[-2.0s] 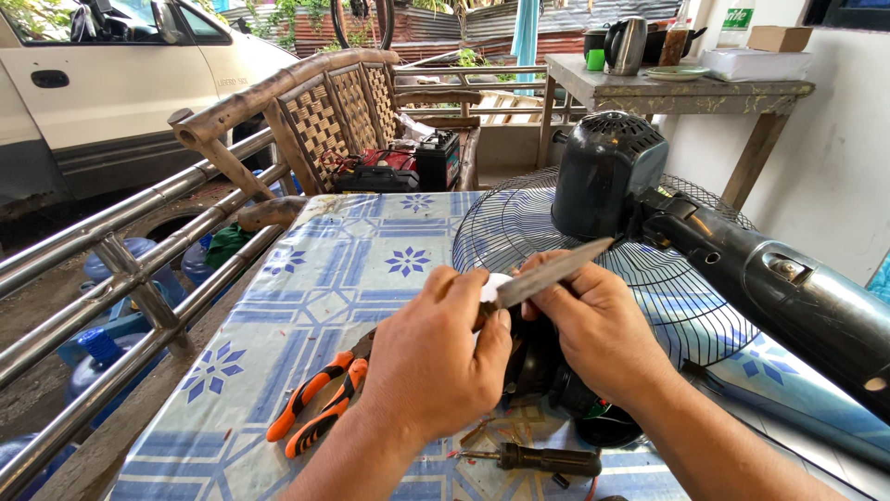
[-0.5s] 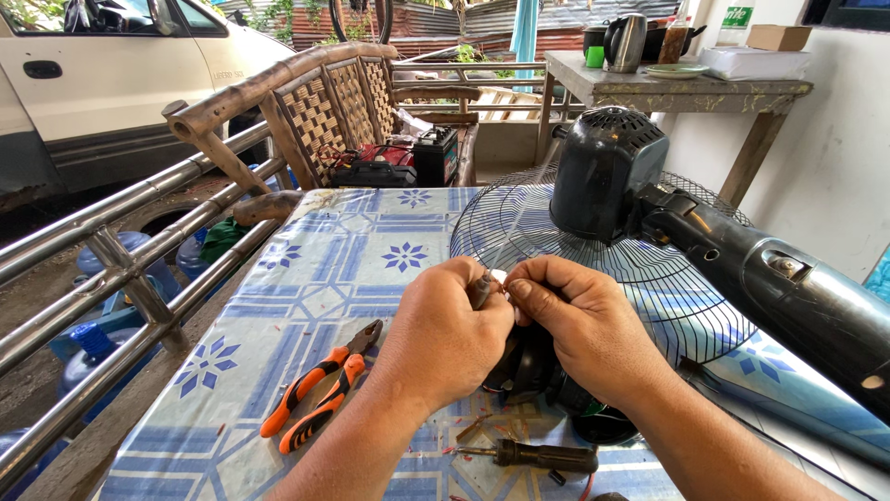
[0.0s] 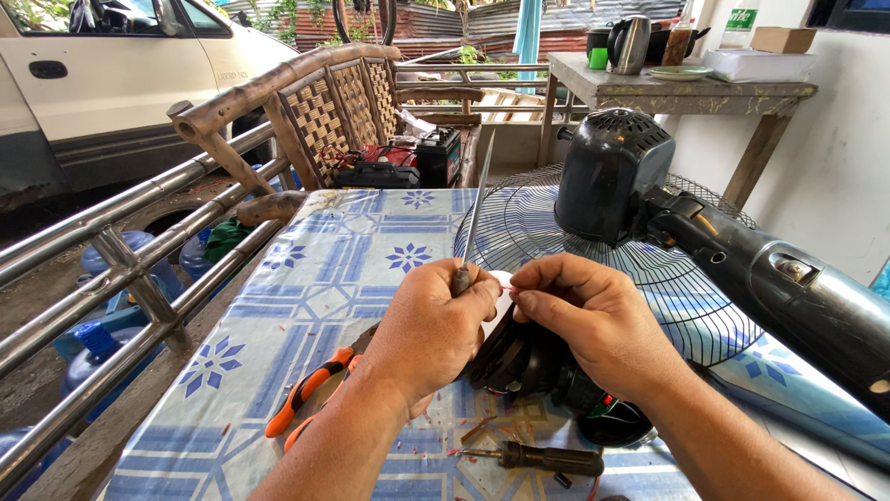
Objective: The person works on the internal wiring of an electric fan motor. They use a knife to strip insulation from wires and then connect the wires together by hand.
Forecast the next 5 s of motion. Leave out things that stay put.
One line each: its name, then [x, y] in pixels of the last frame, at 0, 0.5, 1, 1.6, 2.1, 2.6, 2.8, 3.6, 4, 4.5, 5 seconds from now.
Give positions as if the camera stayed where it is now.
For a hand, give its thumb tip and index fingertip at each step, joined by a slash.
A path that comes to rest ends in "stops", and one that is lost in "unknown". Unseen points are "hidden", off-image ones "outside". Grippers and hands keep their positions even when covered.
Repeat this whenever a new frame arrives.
knife with wooden handle: [470, 237] [483, 235] [496, 248] [449, 243] [461, 269] [462, 299] [471, 319] [483, 363] hidden hidden hidden
black motor assembly with white dome: [517, 348] [519, 349] [521, 348] [519, 337] [511, 349] [518, 349] [512, 360] [519, 379] [539, 380] stops
left hand: [497, 282]/[497, 305] [505, 295]/[508, 307] [505, 295]/[504, 311] [459, 304]/[464, 317] [448, 306]/[439, 307] [455, 344]/[442, 332] [465, 363]/[445, 347] [480, 381]/[456, 341] [521, 358]/[527, 342] [534, 341]/[536, 334] [529, 329]/[533, 325]
right hand: [531, 299]/[517, 289] [525, 292]/[511, 289] [520, 286]/[509, 292] [552, 261]/[538, 273] [522, 309]/[524, 294] [563, 340]/[554, 326] [555, 368]/[549, 352] [549, 388]/[545, 367] [552, 364]/[546, 349] [545, 355]/[545, 341] [542, 348]/[545, 308]

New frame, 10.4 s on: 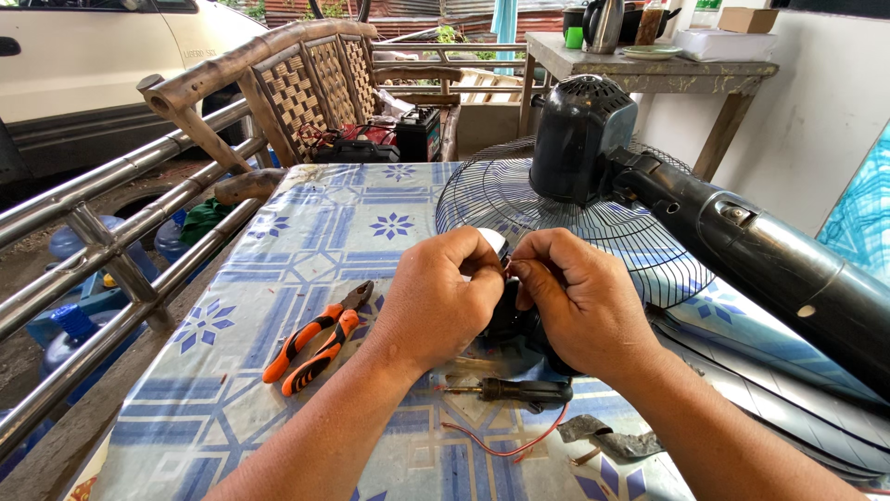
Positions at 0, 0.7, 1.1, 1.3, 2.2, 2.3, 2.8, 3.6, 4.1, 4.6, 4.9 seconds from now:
black motor assembly with white dome: [508, 312] [518, 315] [518, 313] [519, 314] [510, 290] [512, 291] [511, 286] [504, 291] [493, 288] [488, 282] [482, 274]
loose red wire: [506, 452] [506, 452] [506, 452] [506, 452] [506, 452] [506, 452] [524, 439] [547, 421] [538, 411] stops
left hand: [488, 272]/[495, 271] [502, 269]/[502, 265] [506, 271]/[505, 268] [506, 271]/[505, 269] [482, 270]/[483, 254] [476, 272]/[477, 251] [468, 272]/[471, 248] [467, 275]/[468, 241] [458, 279]/[441, 209] [445, 264]/[431, 224] [445, 258]/[423, 208]
right hand: [517, 265]/[516, 263] [529, 262]/[524, 268] [528, 265]/[523, 272] [528, 265]/[516, 275] [512, 402]/[511, 381] [492, 450]/[503, 429] [538, 376]/[520, 373] [533, 272]/[534, 247] [501, 250]/[499, 242] [508, 257]/[503, 236] [486, 289]/[494, 229]

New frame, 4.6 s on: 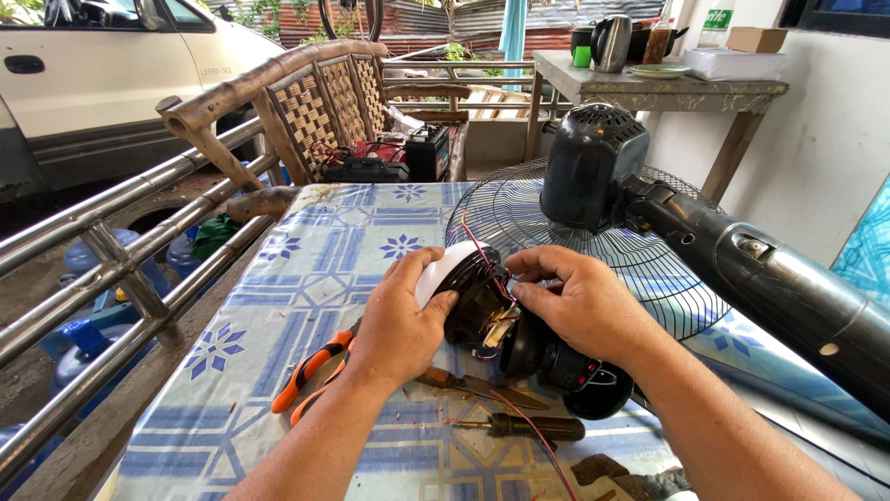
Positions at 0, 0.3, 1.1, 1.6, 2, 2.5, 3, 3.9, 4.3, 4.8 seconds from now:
black motor assembly with white dome: [495, 315] [489, 307] [524, 336] [514, 325] [509, 332] [509, 333] [514, 330] [522, 329] [508, 330] [512, 335]
black-handled screwdriver: [524, 426] [524, 426] [524, 426] [524, 426] [511, 440] [506, 444] stops
left hand: [452, 296]/[439, 255] [452, 290]/[431, 240] [502, 297]/[491, 293] [471, 267]/[464, 265] [424, 264]/[420, 265] [450, 266]/[449, 265] [446, 296]/[449, 291] [484, 270]/[486, 279] [487, 272]/[492, 281] [498, 279]/[511, 262]
right hand: [516, 290]/[511, 268] [493, 324]/[501, 260] [527, 316]/[509, 292] [543, 324]/[535, 302] [558, 275]/[560, 288] [515, 312]/[510, 326] [528, 312]/[515, 316] [540, 286]/[539, 265] [495, 320]/[497, 288] [514, 298]/[505, 282]

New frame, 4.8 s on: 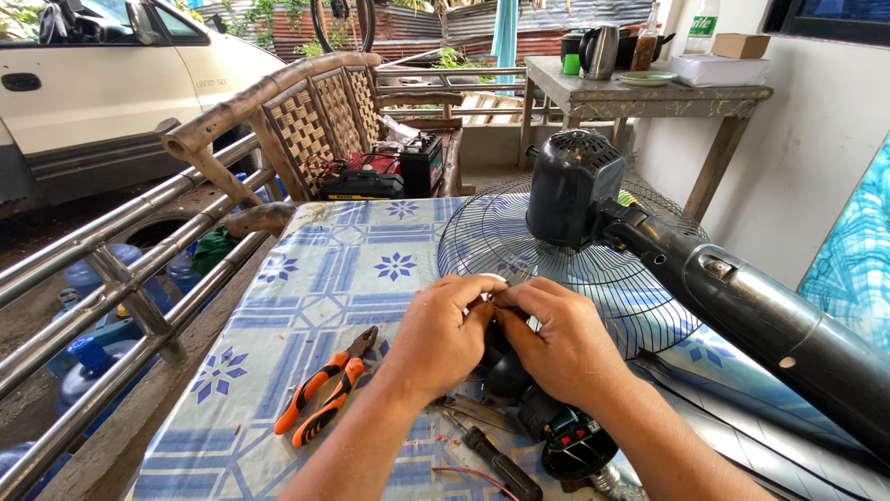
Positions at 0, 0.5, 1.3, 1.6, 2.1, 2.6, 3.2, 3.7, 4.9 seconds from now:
black motor assembly with white dome: [501, 354] [501, 351] [520, 357] [509, 349] [493, 342] [499, 340] [498, 341] [498, 338] [493, 346]
left hand: [486, 300]/[499, 283] [491, 317]/[492, 304] [485, 334]/[484, 322] [475, 327]/[476, 320] [466, 327]/[469, 318] [469, 341]/[485, 333] [470, 353]/[486, 335] [467, 343]/[474, 319] [472, 329]/[484, 317]
right hand: [502, 318]/[494, 302] [504, 322]/[507, 318] [548, 347]/[544, 339] [508, 353]/[546, 358] [486, 380]/[537, 350] [498, 373]/[541, 357] [492, 370]/[537, 358] [495, 371]/[533, 346] [501, 333]/[501, 326]

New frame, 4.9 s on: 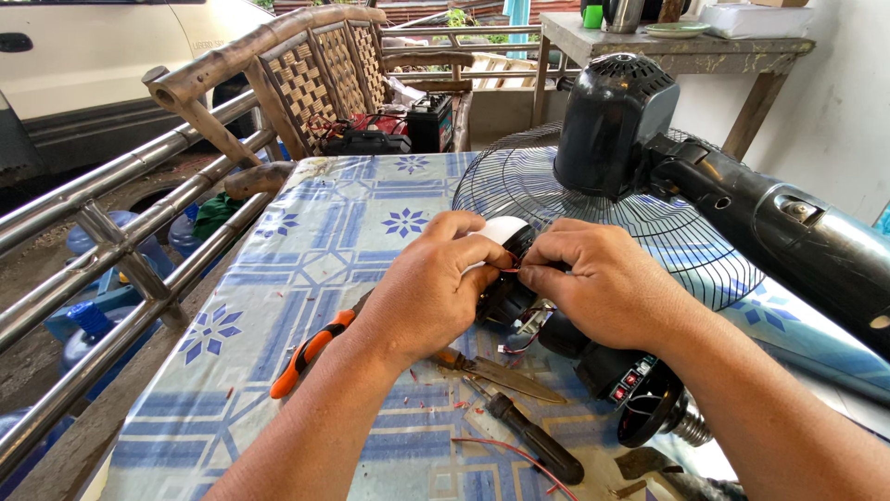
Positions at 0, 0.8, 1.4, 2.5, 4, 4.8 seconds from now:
black motor assembly with white dome: [515, 295] [508, 283] [506, 279] [515, 279] [517, 300] [531, 308]
left hand: [490, 275]/[504, 262] [468, 276]/[482, 260] [469, 283]/[470, 278] [475, 290]/[487, 281] [497, 260]/[517, 256] [510, 289]/[519, 274]
right hand: [524, 279]/[524, 273] [514, 321]/[549, 278] [507, 318]/[537, 284] [501, 313]/[546, 291] [527, 286]/[523, 274] [538, 283]/[530, 271]

